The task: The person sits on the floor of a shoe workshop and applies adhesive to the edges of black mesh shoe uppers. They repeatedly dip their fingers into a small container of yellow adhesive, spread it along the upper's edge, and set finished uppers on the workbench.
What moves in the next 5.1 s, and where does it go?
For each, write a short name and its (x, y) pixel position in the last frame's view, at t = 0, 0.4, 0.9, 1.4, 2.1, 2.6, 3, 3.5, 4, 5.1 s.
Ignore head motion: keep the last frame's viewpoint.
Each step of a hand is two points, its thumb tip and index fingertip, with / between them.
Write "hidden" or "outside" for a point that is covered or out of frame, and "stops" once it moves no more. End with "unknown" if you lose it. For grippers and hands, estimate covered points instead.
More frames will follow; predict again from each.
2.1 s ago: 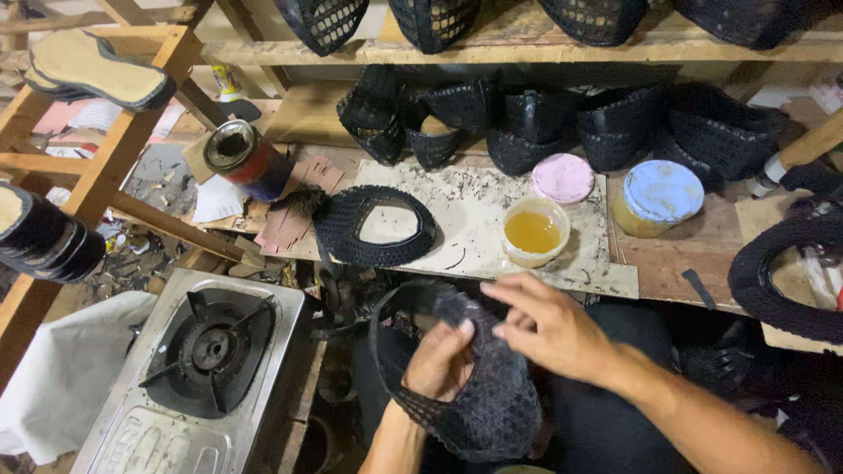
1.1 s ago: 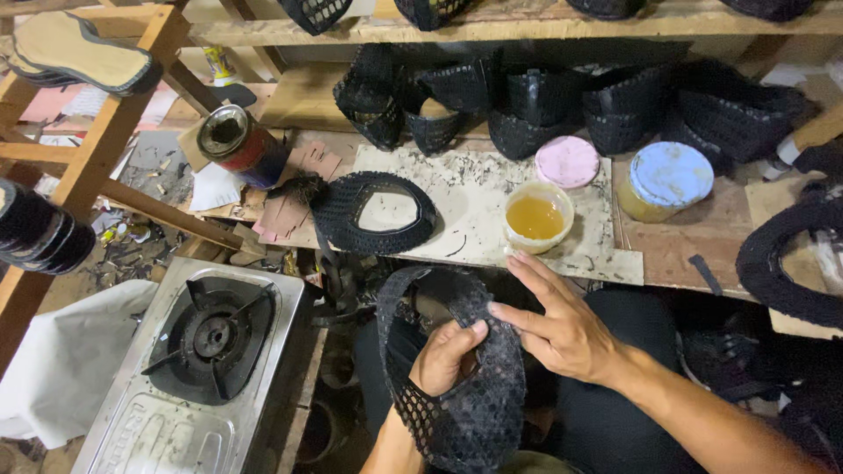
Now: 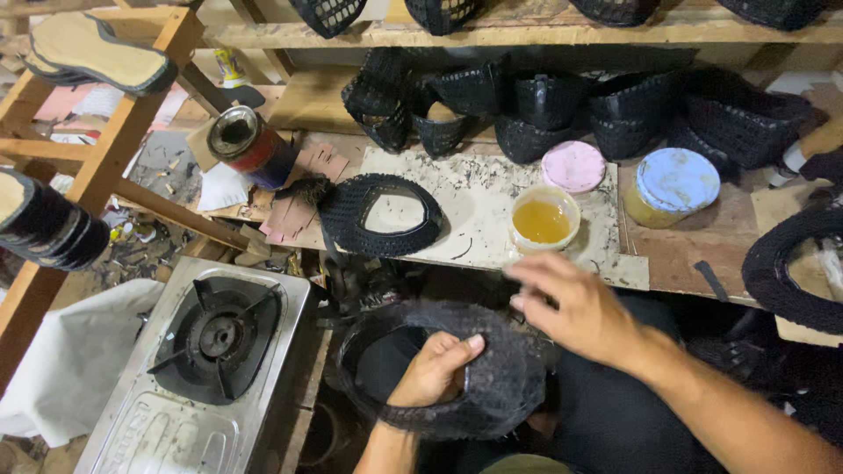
black mesh shoe upper: (454, 371) (442, 368) (456, 389) (453, 389) (439, 375) (432, 374) (457, 386) (443, 382) (443, 382) (445, 392)
left hand: (470, 338)/(472, 367) (461, 337)/(477, 352) (480, 352)/(486, 372) (479, 359)/(494, 370) (481, 355)/(498, 344) (474, 364)/(494, 344) (500, 387)/(527, 368) (487, 378)/(513, 360) (488, 369)/(511, 352) (489, 384)/(513, 365)
right hand: (522, 308)/(514, 272) (533, 295)/(532, 281) (535, 344)/(502, 332) (533, 338)/(507, 331) (524, 280)/(520, 246) (553, 306)/(545, 296) (546, 355)/(514, 343) (551, 357)/(528, 350) (555, 353)/(533, 340) (559, 357)/(527, 343)

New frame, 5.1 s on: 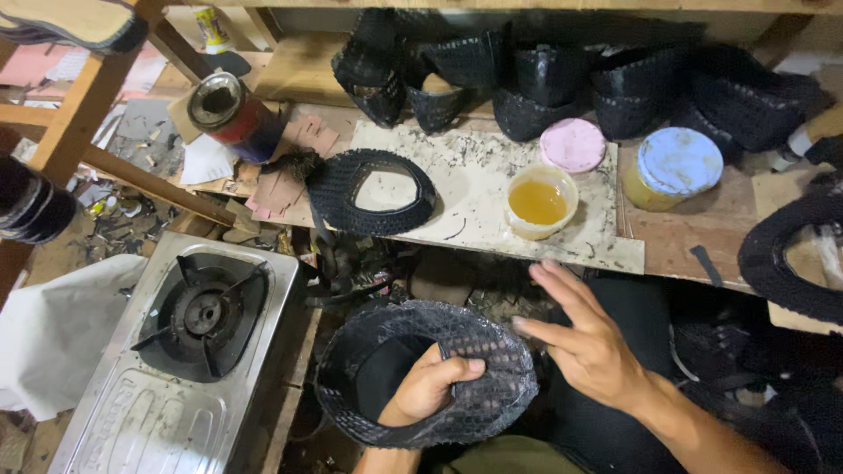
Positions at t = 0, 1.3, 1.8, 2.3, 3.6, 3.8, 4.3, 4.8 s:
black mesh shoe upper: (432, 374) (499, 395) (714, 430) (653, 412) (639, 373) (641, 387) (644, 396) (646, 382)
left hand: (477, 367)/(502, 348) (507, 369)/(514, 355) (530, 390)/(537, 350) (515, 382)/(523, 351) (568, 437)/(570, 385) (559, 439)/(560, 388) (557, 444)/(556, 393) (560, 435)/(560, 385)
right hand: (548, 341)/(517, 327) (553, 422)/(580, 370) (741, 460)/(831, 456) (671, 430)/(719, 448) (604, 377)/(644, 349) (601, 361)/(645, 338) (590, 365)/(626, 339) (594, 395)/(624, 368)

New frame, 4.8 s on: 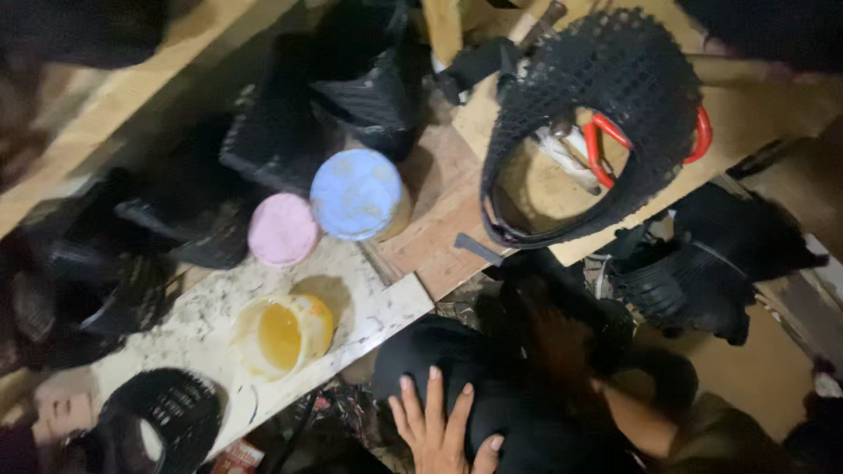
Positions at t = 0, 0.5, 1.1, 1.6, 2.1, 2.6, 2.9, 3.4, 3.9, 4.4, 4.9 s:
black mesh shoe upper: (158, 419) (158, 419) (158, 419) (158, 378) (323, 439) outside outside outside outside outside outside
left hand: (495, 433)/(463, 387) (241, 401)/(178, 390) (222, 403)/(180, 390) (225, 419)/(235, 424) (339, 445)/(327, 438) (265, 469)/(276, 440) (271, 472)/(274, 440) outside/(280, 440) outside/(276, 469) (276, 458)/(255, 426) outside
right hand: (517, 343)/(523, 294) (532, 304)/(534, 272) (487, 288)/(469, 250) (400, 360)/(375, 302) (344, 410)/(304, 327) (270, 329)/(245, 275) (279, 314)/(288, 290) (316, 451)/(259, 462) (325, 444)/outside (330, 358)/(298, 379) (320, 272)/(303, 272)

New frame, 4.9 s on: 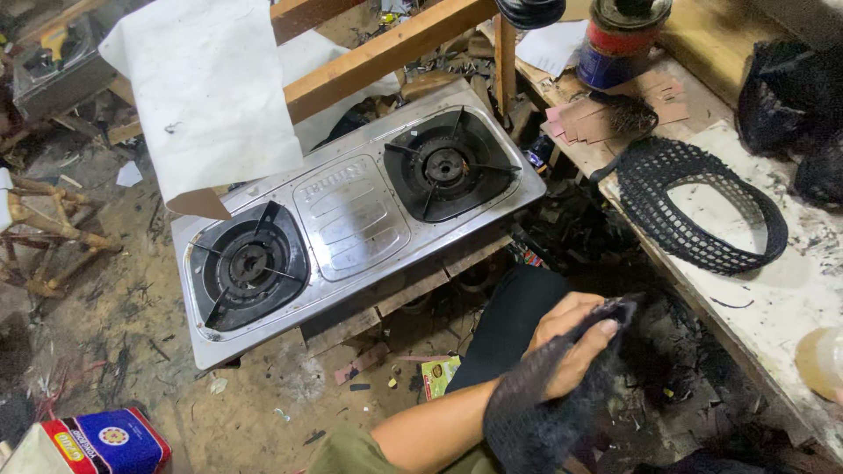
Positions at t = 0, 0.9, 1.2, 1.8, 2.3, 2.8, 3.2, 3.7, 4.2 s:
black mesh shoe upper: (560, 388) (636, 444) (622, 435) (632, 440) (626, 429) (651, 451) (646, 443) (642, 437) (625, 417)
left hand: (611, 324)/(613, 309) (664, 421)/(692, 396) (653, 405)/(677, 386) (663, 415)/(665, 429) (653, 401)/(658, 402) (683, 433)/(686, 435) (682, 422)/(685, 424) (675, 403)/(655, 413) (657, 396)/(618, 394)
right hand: (775, 401)/(775, 382) (708, 451)/(722, 409) (734, 469)/(729, 434) (786, 439)/(827, 406) (815, 469)/(824, 464) outside/(752, 457) outside/(751, 470) outside/(742, 445) (814, 465)/outside

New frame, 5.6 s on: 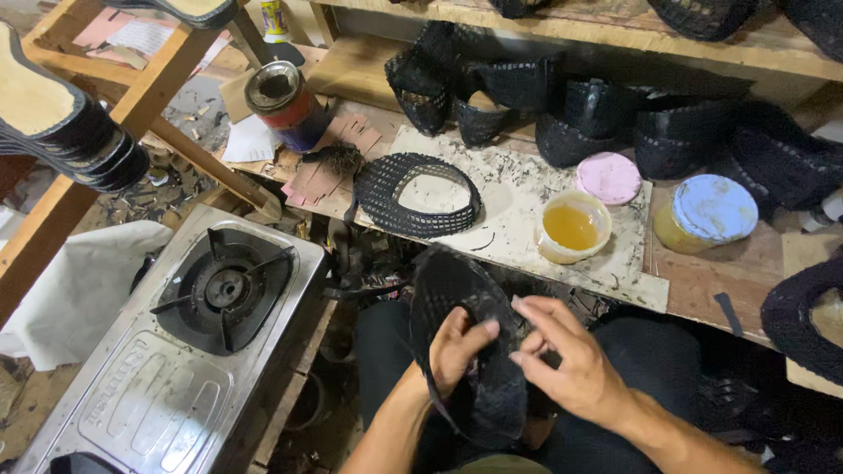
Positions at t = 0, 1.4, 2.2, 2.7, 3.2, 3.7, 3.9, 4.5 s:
black mesh shoe upper: (469, 342) (461, 344) (490, 352) (483, 343) (477, 333) (481, 340) (477, 331) (461, 330)
left hand: (485, 323)/(484, 328) (492, 329)/(508, 323) (486, 316)/(487, 312) (461, 334)/(472, 325) (478, 324)/(491, 321) (481, 323)/(494, 326) (471, 317)/(483, 314) (465, 319)/(477, 316)
right hand: (520, 359)/(516, 307) (543, 347)/(517, 334) (519, 363)/(516, 304) (556, 267)/(566, 233) (532, 368)/(512, 335) (544, 364)/(518, 352) (550, 334)/(525, 328) (532, 352)/(508, 325)

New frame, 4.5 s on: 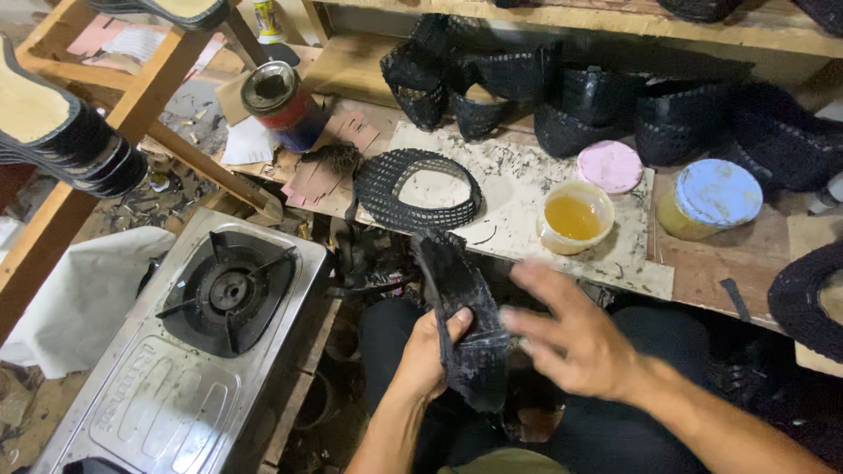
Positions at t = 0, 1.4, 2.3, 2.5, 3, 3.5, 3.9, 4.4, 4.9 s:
black mesh shoe upper: (464, 323) (450, 364) (482, 367) (459, 351) (450, 355) (474, 355) (469, 346) stops
left hand: (467, 311)/(480, 308) (471, 307)/(477, 303) (478, 306)/(483, 293) (437, 284)/(447, 271) (444, 285)/(448, 277) (468, 283)/(486, 277) (451, 274)/(465, 260) (468, 276)/(481, 267) (473, 278)/(483, 266)
right hand: (536, 342)/(511, 316) (551, 297)/(552, 289) (546, 316)/(520, 309) (559, 265)/(554, 240) (558, 266)/(566, 263) (531, 319)/(506, 300) (540, 318)/(513, 305) (538, 261)/(550, 215) (554, 305)/(548, 285)

